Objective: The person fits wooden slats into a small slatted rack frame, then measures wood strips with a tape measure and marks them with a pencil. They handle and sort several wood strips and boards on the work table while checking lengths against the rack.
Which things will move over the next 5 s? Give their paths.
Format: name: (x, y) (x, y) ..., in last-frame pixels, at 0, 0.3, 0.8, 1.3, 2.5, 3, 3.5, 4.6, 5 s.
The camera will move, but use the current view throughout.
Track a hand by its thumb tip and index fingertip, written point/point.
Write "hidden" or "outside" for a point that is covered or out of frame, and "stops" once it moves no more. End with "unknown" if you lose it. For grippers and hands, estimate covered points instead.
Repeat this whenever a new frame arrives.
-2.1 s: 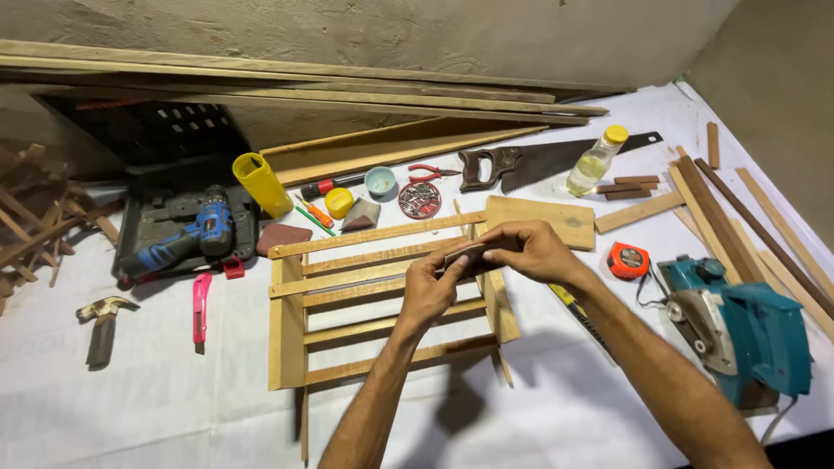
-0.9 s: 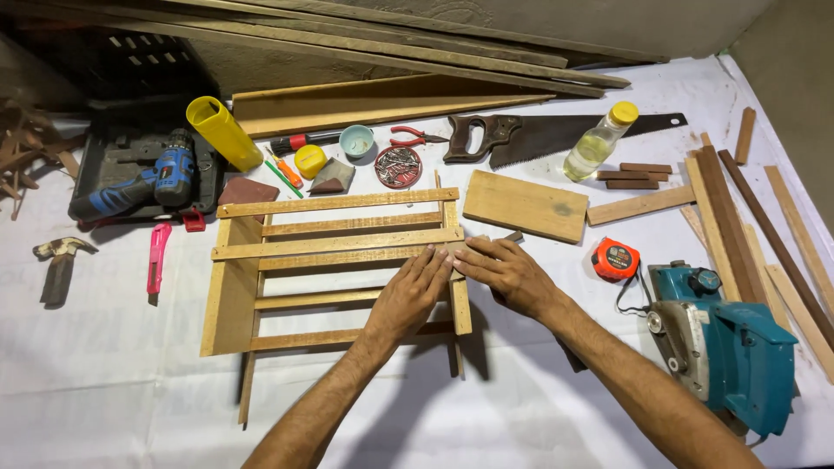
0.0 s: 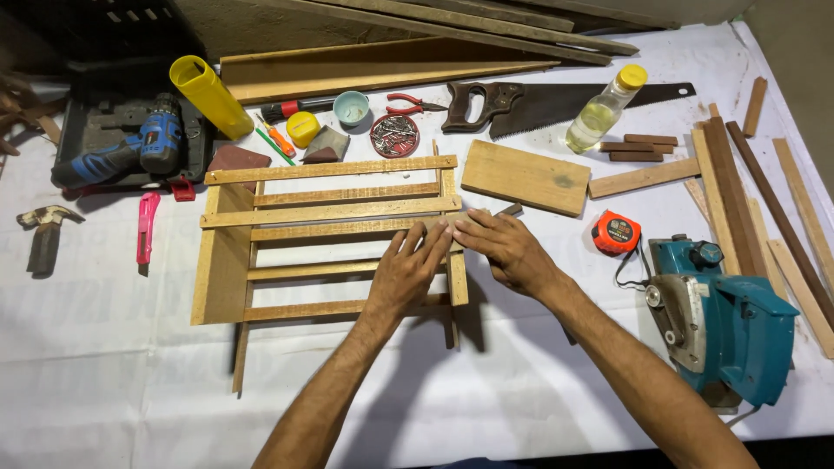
sanding block: (452, 225) (453, 241) (458, 259) (478, 222) hidden (566, 249) stops
long dark brown wood strip: (784, 228) (784, 228) (784, 228) (784, 228) (784, 228) (784, 228) (808, 191) outside outside
long tan wood strip: (805, 215) (805, 215) (805, 215) (805, 215) (805, 215) (805, 215) (805, 215) outside outside
medium brown wood strip: (732, 198) (732, 198) (732, 198) (732, 198) (732, 198) (732, 198) (732, 198) (732, 198) (755, 201)
left hand: (429, 257)/(445, 231) (429, 275)/(446, 250) (432, 287)/(448, 262) (450, 211)/(448, 202) (654, 239)/(655, 219) (681, 193)/(679, 179) (726, 195)/(720, 185) (720, 211)/(718, 204) (719, 221)/(728, 196)
right hand: (501, 257)/(455, 234) (501, 275)/(456, 254) (502, 285)/(458, 267) (503, 218)/(499, 193) (690, 279)/(688, 255) (766, 219)/(777, 203) (783, 226)/(783, 215) (814, 225)/(831, 201) (737, 250)/(761, 224)

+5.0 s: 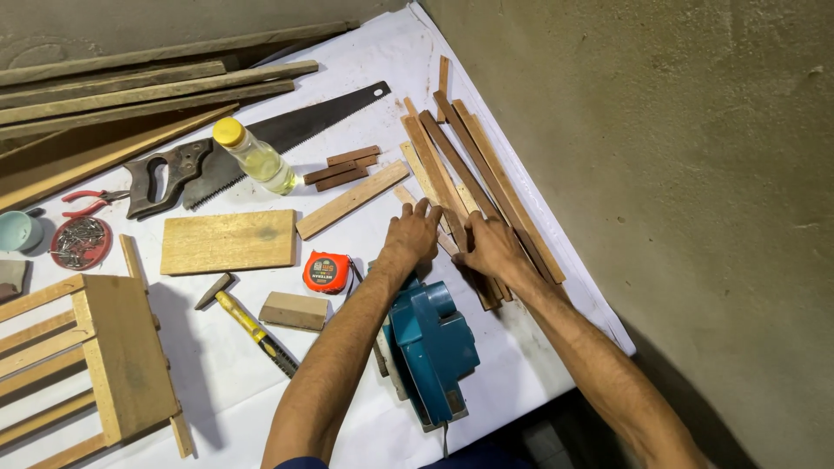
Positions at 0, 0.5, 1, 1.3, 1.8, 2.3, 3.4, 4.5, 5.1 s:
pale wooden slat: hidden (458, 209) (458, 196) (459, 185) (428, 158) (237, 193) outside outside outside
medium brown wood strip: (450, 211) (498, 275) (498, 275) (498, 275) (498, 275) hidden hidden hidden hidden
left hand: (433, 237)/(438, 208) (422, 241)/(432, 211) (422, 242)/(428, 214) (426, 244)/(428, 216) (428, 224)/(426, 174) (284, 255)/(263, 222) outside outside outside
right hand: (454, 260)/(471, 226) (488, 238)/(497, 216) (483, 243)/(491, 236) (484, 249)/(487, 251) (491, 227)/(486, 203) (346, 261)/(345, 230) outside outside outside

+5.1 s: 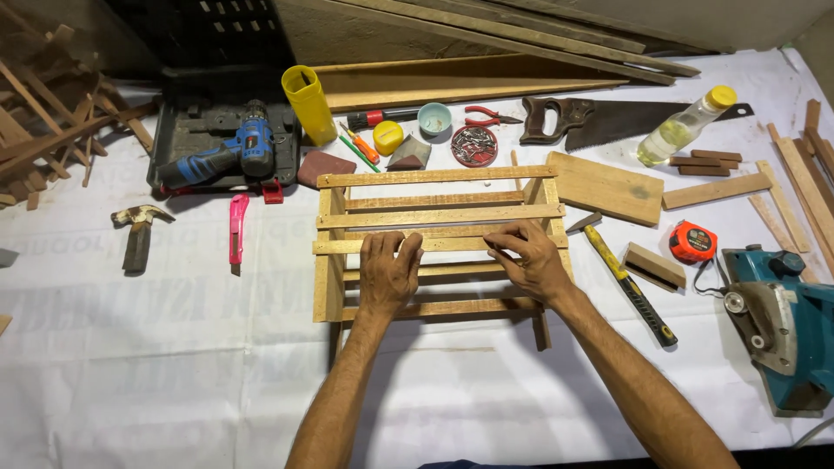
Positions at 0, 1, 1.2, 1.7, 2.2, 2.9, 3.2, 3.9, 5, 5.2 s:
pale wooden slat: (440, 244) (439, 252) (439, 252) (440, 252) (436, 248) (425, 247) (421, 247) (427, 248) (449, 250) (444, 250)
left hand: (422, 249)/(418, 239) (421, 260)/(418, 245) (421, 260)/(418, 246) (422, 259)/(418, 246) (432, 259)/(422, 240) (546, 253)/(543, 234) (548, 251)/(536, 239) (554, 254)/(537, 240) (323, 283)/(291, 262) (317, 277)/(294, 255)
right hand: (490, 254)/(486, 239) (490, 259)/(486, 244) (491, 259)/(487, 244) (492, 258)/(488, 245) (499, 254)/(497, 237) (565, 245)/(560, 229) (562, 249)/(558, 234) (567, 252)/(563, 236) (389, 274)/(377, 250) (385, 268)/(367, 254)

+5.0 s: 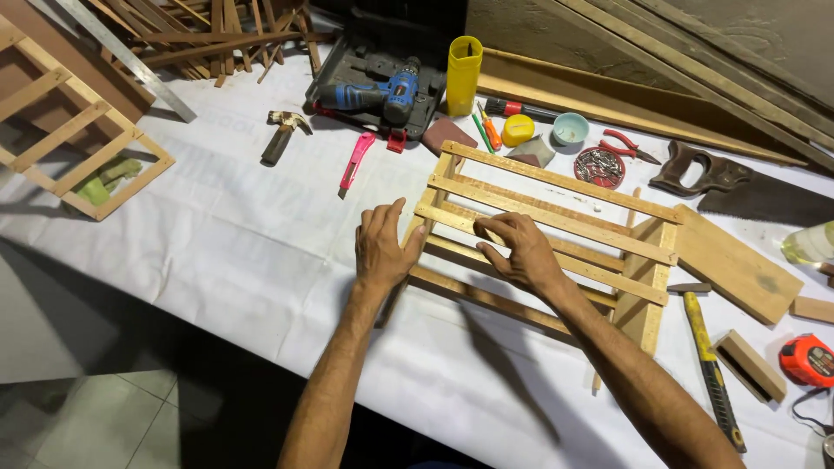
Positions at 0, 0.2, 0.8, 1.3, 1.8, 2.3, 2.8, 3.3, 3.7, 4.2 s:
orange tape measure: (808, 361) (808, 361) (808, 361) (808, 361) (808, 361) (808, 361) (808, 344) (802, 346) (800, 345) (751, 345)
left hand: (420, 231)/(402, 201) (416, 225)/(405, 199) (412, 217)/(408, 203) (412, 220)/(408, 207) (508, 217)/(505, 197) (788, 345)/(805, 320) (788, 349)/(784, 323) (827, 354)/(821, 344) outside/(830, 337) (702, 277)/(685, 281)
right hand: (480, 248)/(478, 222) (477, 243)/(467, 224) (478, 248)/(465, 224) (478, 251)/(465, 228) (557, 246)/(570, 210) (808, 361)/(833, 342) (812, 373)/outside (814, 366)/outside (827, 372)/outside (760, 368)/(747, 334)

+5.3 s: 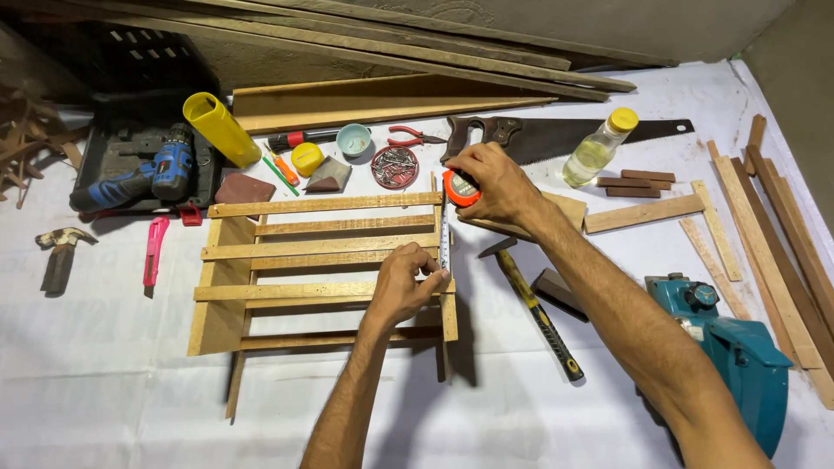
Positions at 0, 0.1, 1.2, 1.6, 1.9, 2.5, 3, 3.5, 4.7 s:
orange tape measure: (461, 188) (461, 188) (349, 204) (248, 222) (199, 212) (191, 210) (196, 216) (248, 224) (585, 256)
left hand: (445, 274)/(435, 278) (445, 275)/(434, 279) (308, 296)/(302, 299) (224, 315)/(220, 314) (172, 302)/(172, 299) (166, 298)/(171, 292) (169, 301)/(167, 299) (200, 237)/(187, 236) (586, 272)/(583, 246)
right hand: (463, 216)/(450, 165) (463, 215)/(450, 167) (345, 230)/(318, 209) (255, 246)/(230, 216) (201, 235)/(182, 208) (184, 235)/(172, 208) (193, 241)/(183, 214) (228, 251)/(212, 189) (585, 274)/(591, 239)

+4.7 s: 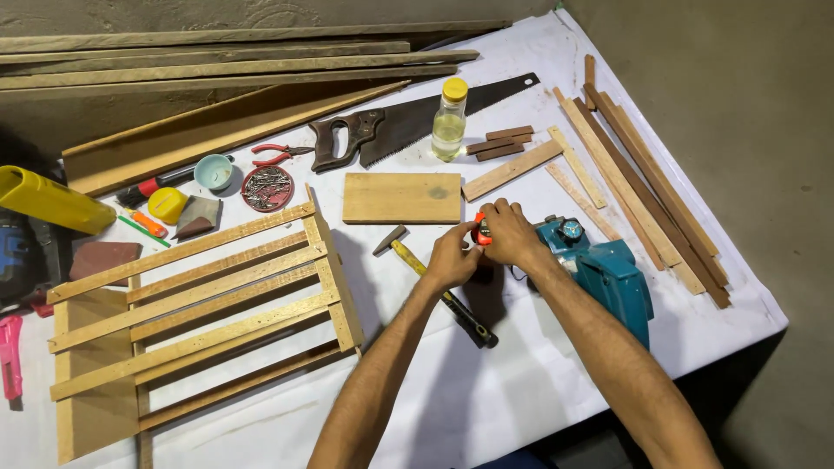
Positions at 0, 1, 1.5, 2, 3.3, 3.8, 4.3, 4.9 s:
slatted wooden rack: (202, 328) (202, 328) (201, 348) (229, 341) (92, 395) outside outside outside
orange tape measure: (482, 231) (484, 250) (484, 250) (484, 250) (484, 250) hidden hidden hidden
pale wooden slat: (195, 345) (195, 345) (195, 345) (216, 366) (65, 428) outside outside outside
left hand: (483, 247)/(475, 222) (229, 333)/(211, 310) (7, 397)/outside (50, 383)/(112, 358) outside outside outside outside
right hand: (485, 248)/(481, 214) (328, 257)/(340, 246) (289, 276)/(302, 266) (311, 281)/(323, 277) (169, 304)/(189, 313) (1, 386)/(48, 371) (36, 381)/(79, 373) (39, 392)/(84, 380)

